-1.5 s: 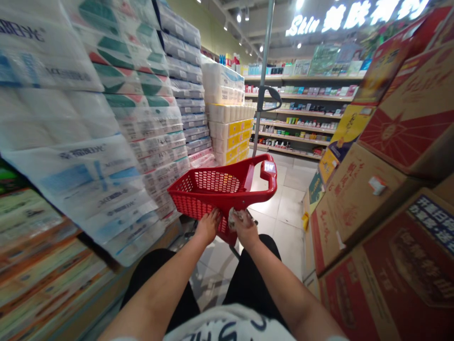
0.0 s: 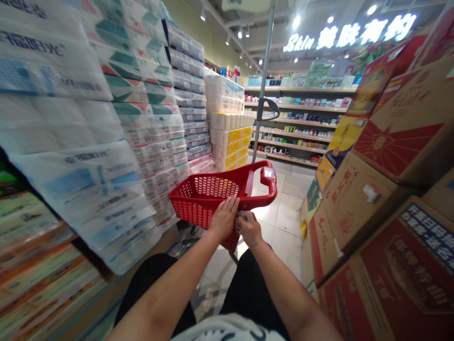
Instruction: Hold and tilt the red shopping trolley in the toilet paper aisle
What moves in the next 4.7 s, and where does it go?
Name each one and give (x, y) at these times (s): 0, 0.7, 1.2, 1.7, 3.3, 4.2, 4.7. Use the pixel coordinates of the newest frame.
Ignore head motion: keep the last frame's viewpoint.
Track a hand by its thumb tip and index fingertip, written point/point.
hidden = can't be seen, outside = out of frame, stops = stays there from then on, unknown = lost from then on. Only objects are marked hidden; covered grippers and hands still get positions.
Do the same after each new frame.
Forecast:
red shopping trolley: (221, 196) (222, 195) (221, 196) (224, 199) (226, 193) (226, 188) (223, 190)
small patterned cloth: (240, 221) (239, 224) (241, 224) (245, 224) hidden (227, 218) (226, 220)
left hand: (232, 215)/(238, 199) (234, 212)/(237, 197) (230, 212)/(235, 197) (235, 218)/(238, 199) (216, 237)/(224, 221) (212, 207)/(219, 191) (213, 209)/(218, 193)

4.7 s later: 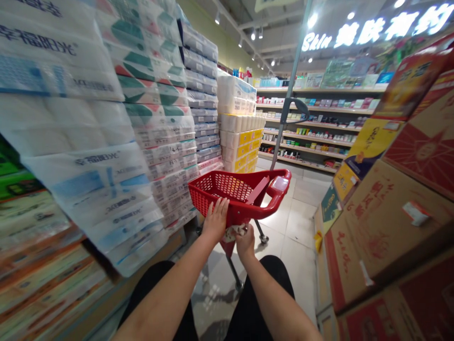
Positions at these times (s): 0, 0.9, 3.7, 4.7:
small patterned cloth: (236, 231) (235, 232) (233, 249) (240, 236)
right hand: (238, 232)/(241, 228) (235, 232)/(239, 228) (234, 246)/(235, 237) (242, 240)/(239, 228)

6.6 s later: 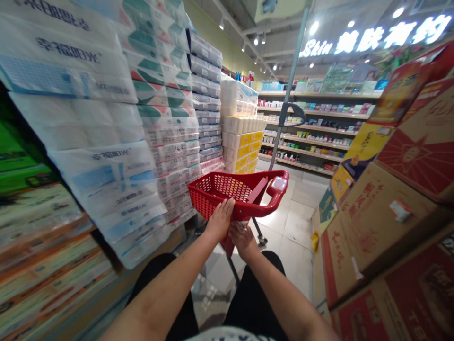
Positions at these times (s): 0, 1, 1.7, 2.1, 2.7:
small patterned cloth: (240, 227) (251, 204) (243, 207) (262, 203) (253, 210)
right hand: (233, 235)/(227, 233) (253, 206)/(254, 203) (246, 210)/(246, 205) (265, 203)/(261, 202) (257, 211)/(254, 208)

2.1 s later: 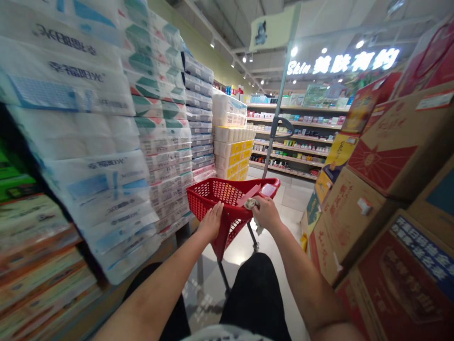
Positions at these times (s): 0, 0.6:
small patterned cloth: (252, 205) (244, 211)
right hand: (254, 205)/(251, 204) (247, 212)/(244, 210)

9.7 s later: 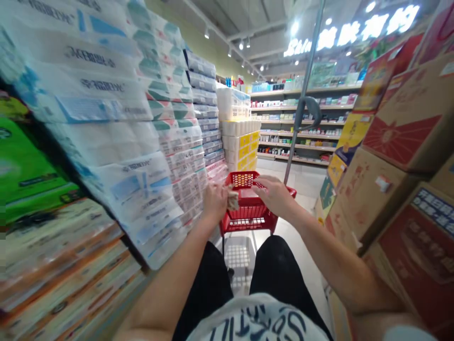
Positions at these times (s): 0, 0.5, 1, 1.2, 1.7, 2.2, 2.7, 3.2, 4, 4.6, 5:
small patterned cloth: (233, 201) (237, 202) (240, 204) (239, 202) (241, 204) (240, 203) (240, 204) stops
left hand: (225, 189)/(224, 188) (234, 194)/(232, 194) (235, 195)/(232, 198) (236, 194)/(233, 197) (237, 193)/(234, 198) (237, 195)/(234, 199) (237, 194)/(234, 198) (238, 195)/(235, 200) stops

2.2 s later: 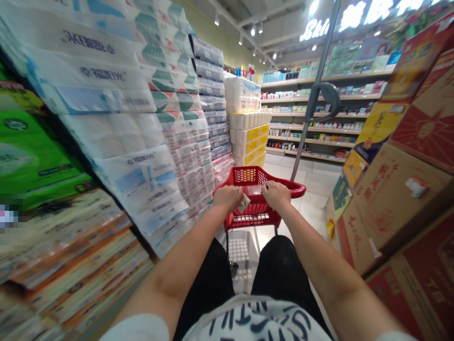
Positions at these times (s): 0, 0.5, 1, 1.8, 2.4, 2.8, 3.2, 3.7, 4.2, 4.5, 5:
small patterned cloth: (244, 202) (245, 203) (244, 205) (244, 207) (247, 206) (246, 206) (245, 206) (239, 207) (233, 209) (235, 207) (231, 205)
left hand: (242, 193)/(238, 197) (242, 192)/(238, 196) (242, 193)/(239, 198) (243, 195)/(240, 196) (243, 195)/(240, 198) (242, 196)/(240, 198) (241, 198)/(240, 197) (235, 199)/(236, 194) (230, 201)/(233, 193) (233, 193)/(233, 195) (228, 191)/(231, 195)

